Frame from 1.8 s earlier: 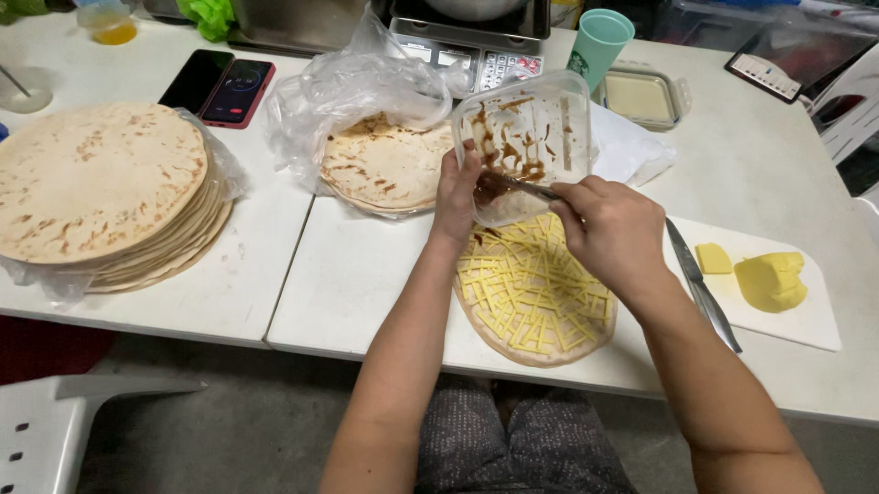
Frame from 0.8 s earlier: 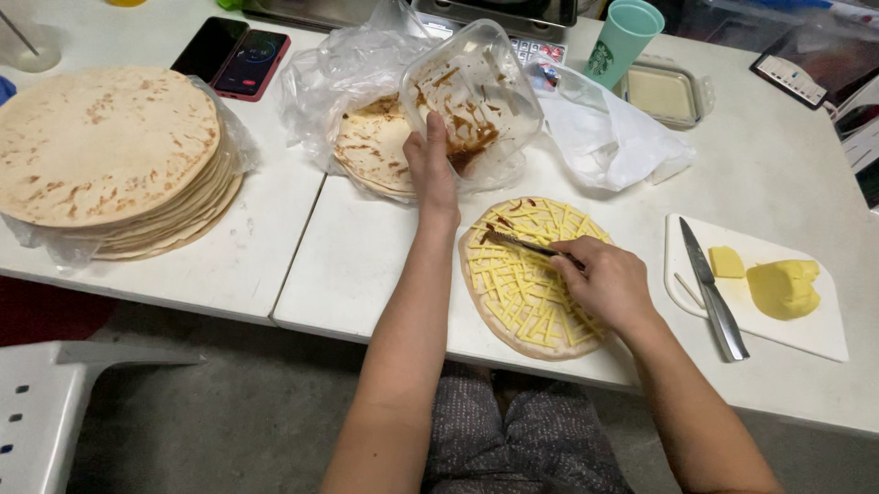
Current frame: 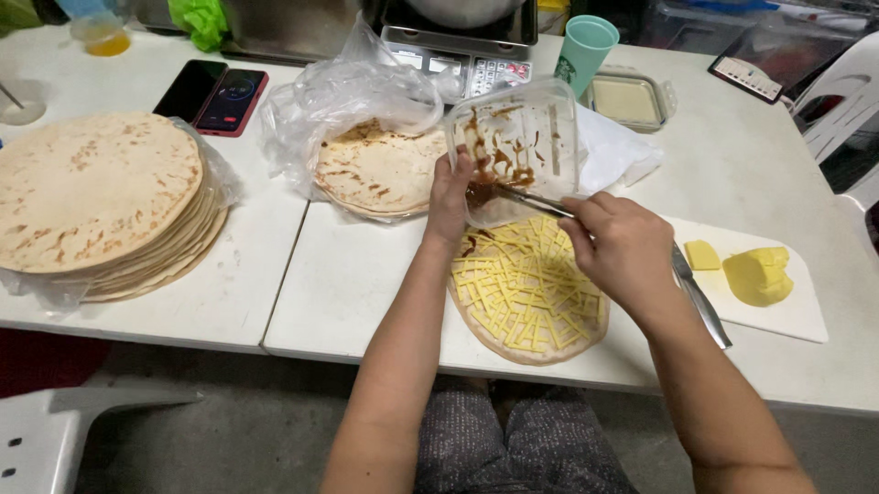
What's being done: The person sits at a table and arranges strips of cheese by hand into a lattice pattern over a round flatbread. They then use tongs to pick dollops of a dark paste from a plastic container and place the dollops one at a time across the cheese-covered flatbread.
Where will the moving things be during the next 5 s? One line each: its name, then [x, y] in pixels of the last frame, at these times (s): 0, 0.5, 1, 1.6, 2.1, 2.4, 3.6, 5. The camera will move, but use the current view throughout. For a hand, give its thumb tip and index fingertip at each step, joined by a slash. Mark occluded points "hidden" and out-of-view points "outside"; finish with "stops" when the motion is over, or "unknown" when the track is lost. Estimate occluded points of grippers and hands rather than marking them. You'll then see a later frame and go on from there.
clear plastic container of dark paste: [514, 150] [520, 153] [481, 135] [465, 125] [465, 125] [466, 124] [537, 177] [482, 141]
metal tongs: [541, 203] [530, 197] [560, 210] [531, 276] [538, 264] [533, 278] [569, 222] [534, 290]
left hand: [464, 155]/[471, 145] [470, 161]/[473, 151] [441, 147]/[436, 150] [426, 143]/[423, 150] [427, 142]/[427, 150] [427, 143]/[427, 151] [494, 165]/[489, 166] [446, 146]/[445, 162]
right hand: [565, 223]/[565, 205] [544, 208]/[544, 198] [595, 230]/[594, 213] [552, 289]/[551, 276] [567, 280]/[565, 264] [554, 290]/[552, 278] [586, 237]/[590, 225] [555, 303]/[554, 292]

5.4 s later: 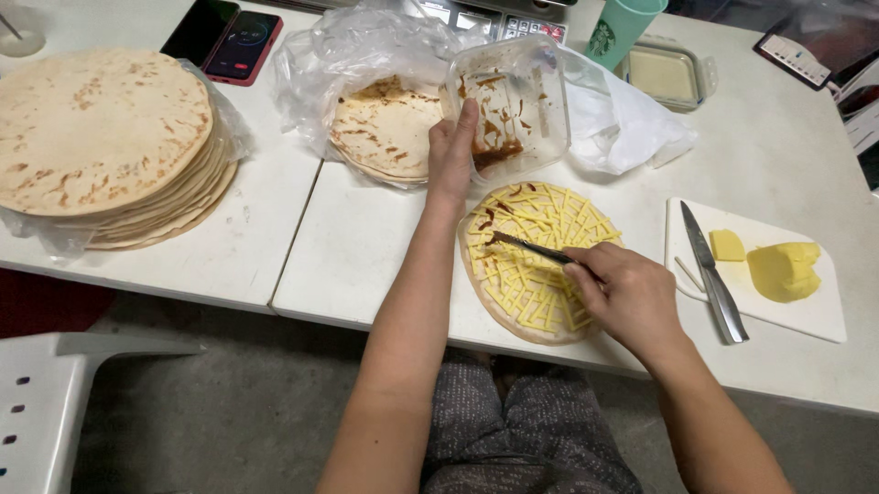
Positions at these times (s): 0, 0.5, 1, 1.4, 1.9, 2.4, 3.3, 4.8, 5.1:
clear plastic container of dark paste: [507, 107] [507, 107] [516, 112] [561, 142] [555, 136] [560, 138] [515, 110] [557, 134] [561, 138]
metal tongs: [547, 252] [553, 249] [574, 230] [581, 182] [565, 179] [558, 181] [583, 226] [601, 197] [601, 184]
left hand: [470, 109]/[464, 127] [470, 107]/[466, 128] [474, 109]/[462, 118] [513, 133]/[509, 124] [507, 129]/[505, 128] [508, 131]/[508, 125] [479, 112]/[464, 124] [504, 128]/[505, 122] [514, 134]/[506, 126]
right hand: [569, 268]/[570, 256] [574, 264]/[574, 251] [596, 247]/[595, 238] [598, 201]/[603, 186] [581, 194]/[582, 181] [570, 197]/[573, 182] [610, 242]/[610, 227] [605, 221]/[620, 197] [618, 202]/[622, 188]

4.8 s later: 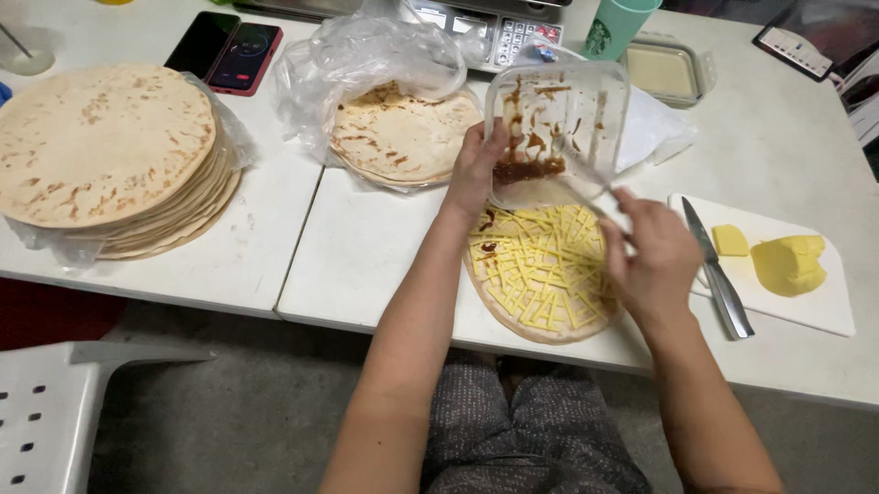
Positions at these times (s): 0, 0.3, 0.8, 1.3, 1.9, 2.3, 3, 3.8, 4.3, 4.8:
clear plastic container of dark paste: [555, 133] [558, 137] [559, 138] [559, 138] [496, 101] [498, 104] [531, 118] [448, 345] [502, 359] [520, 374]
metal tongs: [599, 195] [599, 181] [586, 180] [592, 180] [545, 274] [559, 278] [605, 229] [502, 317] [545, 397] [551, 416]
left hand: [501, 129]/[503, 123] [511, 135]/[504, 127] [512, 138]/[504, 131] [514, 137]/[501, 128] [460, 112]/[451, 122] [463, 113]/[451, 121] [474, 117]/[482, 121] [436, 430]/[406, 339] [487, 457]/[449, 345] [480, 468]/[482, 352]
right hand: [604, 218]/[618, 194] [616, 200]/[620, 185] [604, 197]/[609, 182] [612, 191]/[614, 183] [571, 283]/[569, 272] [584, 291]/[582, 277] [630, 252]/[633, 233] [536, 334]/[531, 313] [596, 413]/[552, 387] [620, 437]/[567, 406]

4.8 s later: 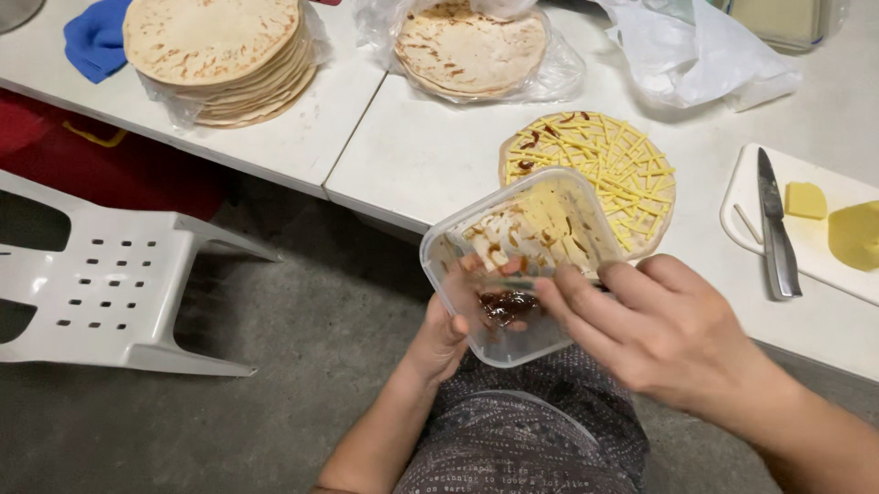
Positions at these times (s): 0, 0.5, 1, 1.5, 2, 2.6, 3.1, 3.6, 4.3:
clear plastic container of dark paste: [519, 266] [525, 267] [535, 274] [539, 276] [539, 277] [528, 276] stops
metal tongs: [529, 284] [538, 280] [543, 255] [545, 250] [547, 263] [536, 286] [542, 283] [566, 258] [553, 290]
left hand: [458, 323]/[493, 252] [469, 314]/[494, 255] [478, 320]/[506, 253] [480, 322]/[506, 252] [483, 322]/[495, 247] [472, 327]/[494, 251] [486, 324]/[490, 243] stops
right hand: [592, 317]/[545, 274] [604, 312]/[560, 270] [599, 283]/[568, 241] [609, 282]/[578, 239] [624, 304]/[585, 251] [595, 323]/[554, 278] [605, 309]/[571, 274] [620, 283]/[588, 251] [595, 295]/[564, 275]

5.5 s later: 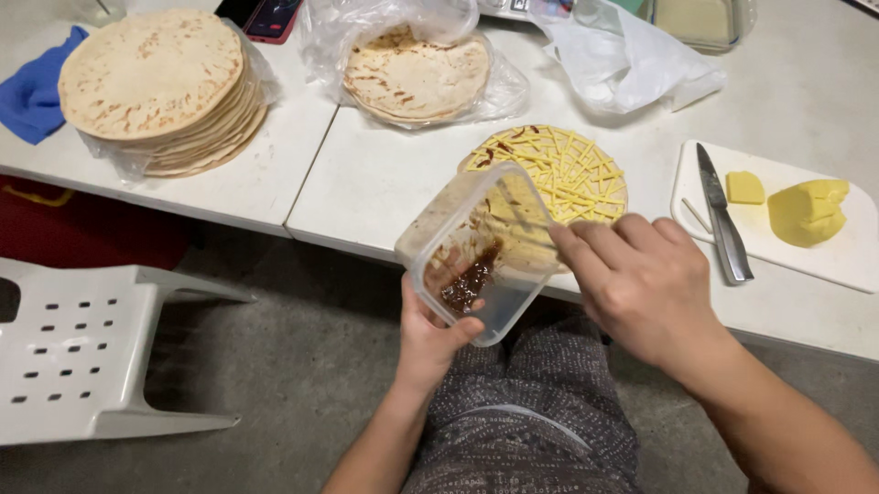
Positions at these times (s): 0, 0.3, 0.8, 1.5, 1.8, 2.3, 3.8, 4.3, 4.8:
clear plastic container of dark paste: [477, 252] [468, 240] [470, 238] [459, 231] [465, 230] [462, 229] [450, 248] [399, 227] [393, 228]
metal tongs: [536, 233] [530, 239] [535, 217] [536, 232] [545, 203] [536, 230] [527, 269] [567, 250] [557, 230]
left hand: [479, 319]/[441, 257] [481, 309]/[429, 252] [487, 309]/[430, 252] [483, 303]/[420, 246] [488, 304]/[425, 246] [486, 305]/[421, 246] [487, 327]/[413, 268] [443, 289]/[367, 254] [436, 288]/[359, 257]
right hand: [586, 263]/[564, 231] [574, 258]/[544, 235] [587, 244]/[565, 218] [583, 244]/[560, 221] [594, 220]/[576, 204] [561, 240]/[552, 223] [564, 287]/[559, 266] [594, 265]/[595, 249] [575, 246]/[578, 232]

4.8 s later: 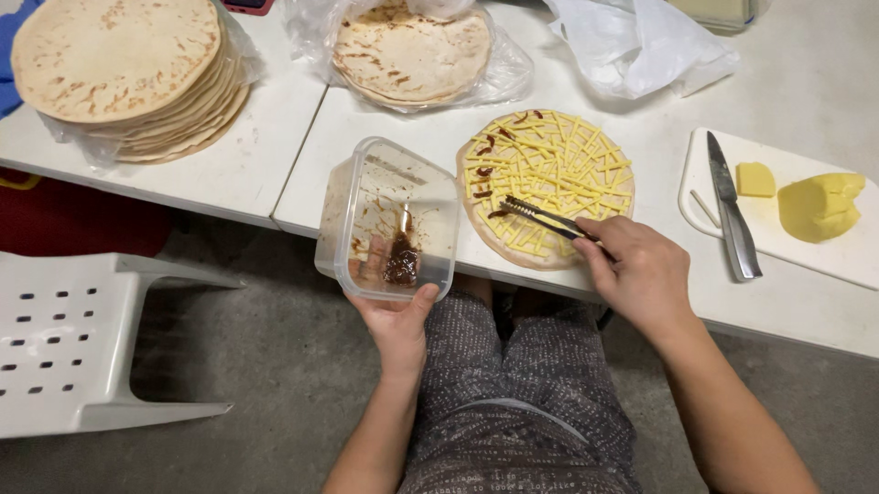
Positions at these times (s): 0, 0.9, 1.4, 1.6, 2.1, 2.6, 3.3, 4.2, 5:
clear plastic container of dark paste: [389, 221] [388, 221] [387, 219] [386, 219] [385, 222] [394, 223] [455, 244] [404, 224] [439, 235]
metal tongs: [560, 224] [557, 230] [563, 220] [553, 226] [560, 212] [587, 210] [519, 277] [566, 250] [516, 269]
left hand: [434, 285]/[353, 251] [433, 285]/[350, 251] [431, 283]/[350, 249] [432, 284]/[352, 249] [427, 284]/[345, 249] [436, 288]/[360, 250] [490, 330]/[408, 264] [447, 294]/[373, 257] [478, 314]/[400, 263]
right hand: [580, 241]/[583, 226] [580, 243]/[581, 232] [588, 233]/[587, 216] [577, 238]/[576, 226] [581, 225]/[583, 215] [605, 228]/[612, 212] [544, 294]/[535, 267] [586, 261]/[589, 249] [541, 300]/[541, 267]

